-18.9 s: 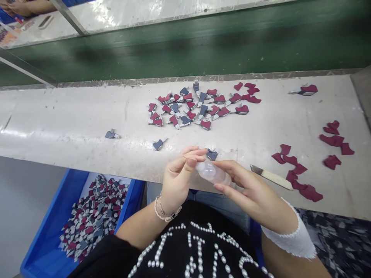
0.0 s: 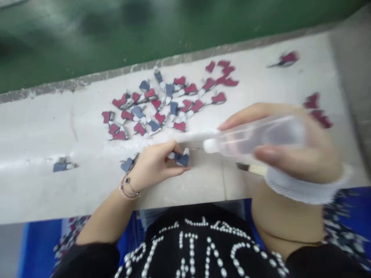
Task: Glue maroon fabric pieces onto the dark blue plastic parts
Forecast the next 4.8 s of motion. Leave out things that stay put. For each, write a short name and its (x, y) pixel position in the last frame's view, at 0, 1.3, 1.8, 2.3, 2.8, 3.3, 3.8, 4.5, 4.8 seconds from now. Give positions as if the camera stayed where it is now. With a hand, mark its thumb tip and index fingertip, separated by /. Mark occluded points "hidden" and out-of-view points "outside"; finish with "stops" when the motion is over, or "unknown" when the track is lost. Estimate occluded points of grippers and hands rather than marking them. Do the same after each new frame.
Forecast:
translucent glue bottle with needle tip: (258, 139) (201, 158) stops
dark blue plastic part: (181, 159) (204, 195) (208, 206) (207, 204) (204, 206) (204, 208) (206, 212) (208, 218) (206, 207)
maroon fabric piece: hidden hidden (218, 238) (210, 213) (209, 208) (207, 210) (210, 215) (212, 223) (208, 215)
left hand: (187, 168)/(179, 156) (209, 201)/(203, 189) (217, 214)/(205, 207) (215, 213)/(207, 207) (216, 219)/(208, 208) (213, 215)/(207, 212) (213, 221)/(211, 223) (216, 227)/(213, 223) (212, 220)/(204, 201)
right hand: (240, 156)/(226, 134) (269, 128)/(268, 126) (228, 248)/(220, 230) (215, 221)/(219, 209) (212, 210)/(218, 204) (215, 209)/(217, 204) (215, 223)/(206, 196) (214, 218)/(211, 210) (213, 214)/(212, 208)

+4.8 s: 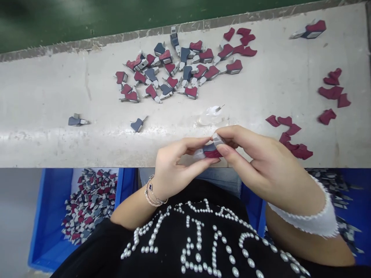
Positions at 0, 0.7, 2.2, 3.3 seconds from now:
dark blue plastic part: (210, 148) (214, 160) (211, 149) hidden
maroon fabric piece: (212, 154) (216, 166) (215, 153) hidden
left hand: (214, 164)/(210, 140) (208, 173)/(212, 154) (214, 172)/(210, 148) (157, 73)/(153, 62)
right hand: (218, 147)/(217, 148) (223, 168)/(208, 151) (215, 157)/(211, 147) (202, 119)/(203, 104)

